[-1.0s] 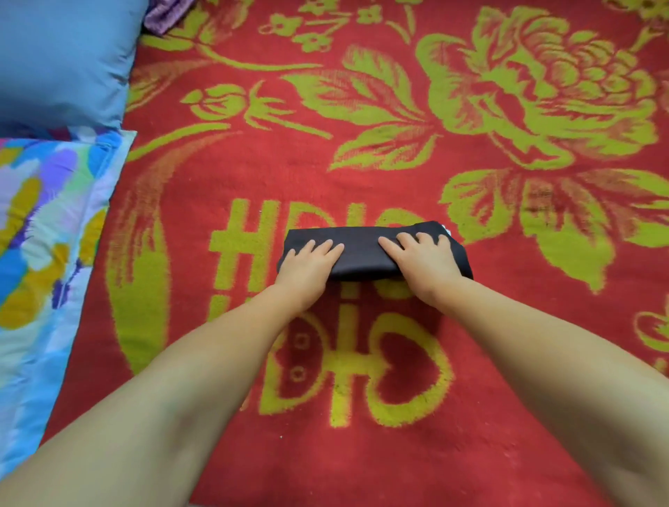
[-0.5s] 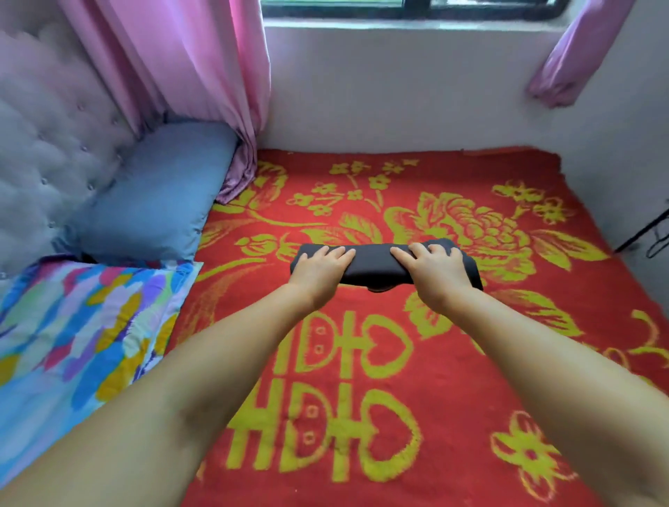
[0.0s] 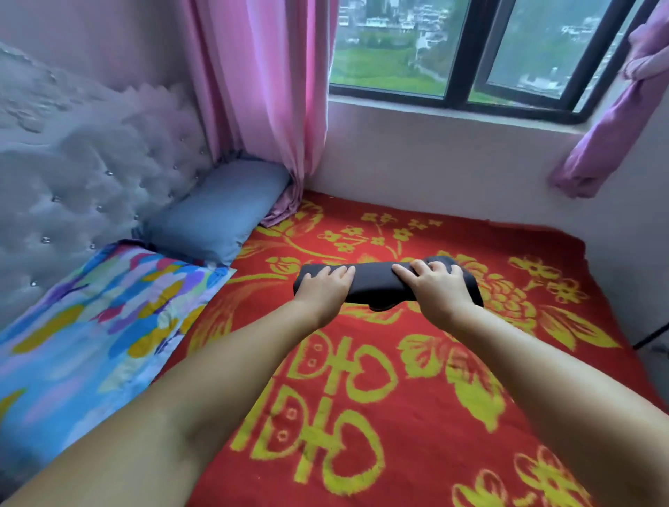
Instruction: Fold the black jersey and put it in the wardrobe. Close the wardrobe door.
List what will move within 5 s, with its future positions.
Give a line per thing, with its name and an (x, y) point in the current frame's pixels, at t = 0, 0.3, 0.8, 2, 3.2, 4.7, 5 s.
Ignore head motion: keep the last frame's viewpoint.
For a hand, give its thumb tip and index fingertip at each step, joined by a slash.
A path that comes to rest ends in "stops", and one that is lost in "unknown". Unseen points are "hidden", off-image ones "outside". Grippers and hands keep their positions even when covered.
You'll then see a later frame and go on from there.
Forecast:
folded black jersey: (383, 284) (276, 317) outside hidden outside hidden hidden
left hand: (326, 289)/(349, 261) (210, 351)/(230, 304) unknown
right hand: (424, 293)/(397, 259) (321, 312)/(280, 285) outside unknown

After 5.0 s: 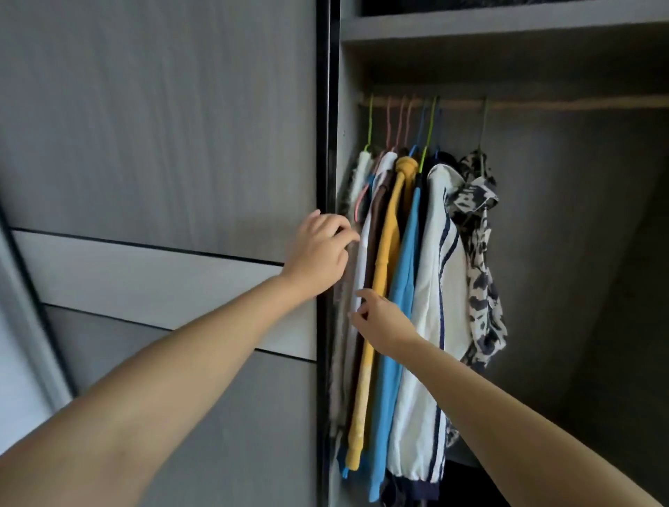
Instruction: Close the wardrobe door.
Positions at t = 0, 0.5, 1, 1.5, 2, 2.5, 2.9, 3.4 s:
gray sliding wardrobe door: (172, 287) (164, 282) (197, 281) (280, 298) (382, 313) (464, 320) (548, 334) (597, 348)
left hand: (332, 247)/(350, 239) (348, 239)/(368, 201) (373, 244)/(396, 206) (482, 264)/(526, 224) (542, 251)/(591, 185) (613, 266)/outside outside outside
right hand: (352, 308)/(355, 290) (314, 267)/(320, 258) (341, 274)/(345, 266) (453, 296)/(457, 298) (583, 312)/(639, 283) (573, 298)/(664, 283) (648, 303)/outside outside

